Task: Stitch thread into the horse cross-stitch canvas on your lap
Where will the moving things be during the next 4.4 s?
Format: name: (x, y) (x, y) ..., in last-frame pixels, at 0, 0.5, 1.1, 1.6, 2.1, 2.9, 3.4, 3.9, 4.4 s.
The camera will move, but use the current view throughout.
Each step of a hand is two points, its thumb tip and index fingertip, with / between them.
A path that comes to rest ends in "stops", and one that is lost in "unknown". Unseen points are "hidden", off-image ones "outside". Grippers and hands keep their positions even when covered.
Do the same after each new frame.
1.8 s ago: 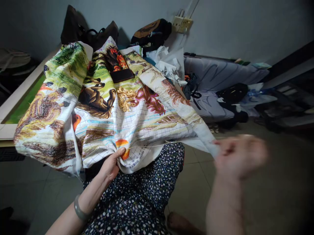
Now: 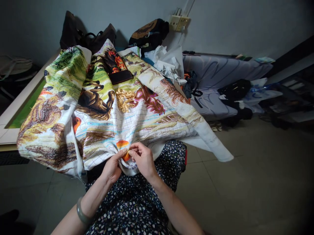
needle with pale yellow thread: (128, 151) (199, 149) (164, 152) (129, 152) (128, 153) (127, 151) (191, 148) (204, 150) (130, 152)
right hand: (130, 150)/(129, 148) (216, 141)/(216, 146) (176, 139)/(176, 140) (131, 154)/(126, 153) (129, 154)/(127, 156) (129, 150)/(129, 147) (207, 140)/(197, 145) (222, 139)/(221, 144) (133, 154)/(128, 153)

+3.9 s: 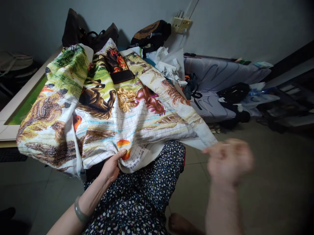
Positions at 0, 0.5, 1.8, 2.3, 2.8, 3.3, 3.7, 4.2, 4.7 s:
needle with pale yellow thread: (203, 151) (130, 151) (129, 152) (128, 149) (129, 150) (129, 151) stops
right hand: (222, 141)/(220, 145) (133, 153)/(128, 152) (130, 153)/(128, 155) (130, 149)/(128, 146) unknown

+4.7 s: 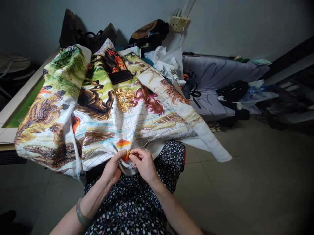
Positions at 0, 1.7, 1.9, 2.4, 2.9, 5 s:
needle with pale yellow thread: (129, 154) (183, 152) (135, 153) (129, 152) (129, 154) (162, 154)
right hand: (130, 155)/(128, 156) (179, 144)/(178, 142) (138, 154)/(135, 153) (132, 154)/(126, 154) (131, 155)/(127, 155) (177, 140)/(176, 141)

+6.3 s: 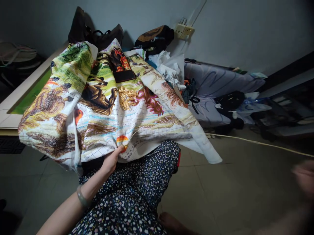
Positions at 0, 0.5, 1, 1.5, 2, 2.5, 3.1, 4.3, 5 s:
needle with pale yellow thread: hidden hidden hidden (130, 149) (127, 148) (126, 148) (126, 148) (123, 149) (126, 145)
left hand: (124, 146)/(119, 138) (125, 145)/(123, 139) (131, 144)/(129, 139) (123, 147)/(123, 141) (124, 146)/(123, 143) (123, 146)/(123, 144) (124, 145)/(123, 143) (123, 144)/(122, 144) (125, 146)/(125, 145)

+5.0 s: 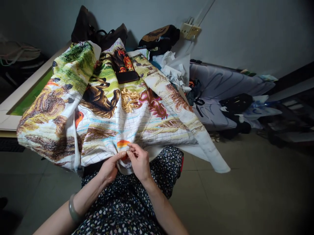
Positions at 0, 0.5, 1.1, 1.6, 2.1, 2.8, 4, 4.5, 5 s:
needle with pale yellow thread: (127, 150) (134, 151) (143, 151) (128, 153) (127, 153) (126, 155) (141, 150) stops

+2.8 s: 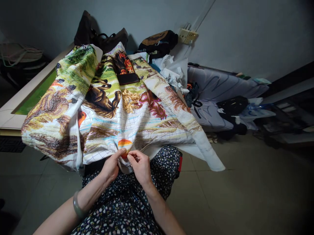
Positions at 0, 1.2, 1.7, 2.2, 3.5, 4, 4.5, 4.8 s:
needle with pale yellow thread: (127, 154) (142, 149) (142, 149) (142, 149) (127, 147) (128, 149) (129, 151) (129, 152)

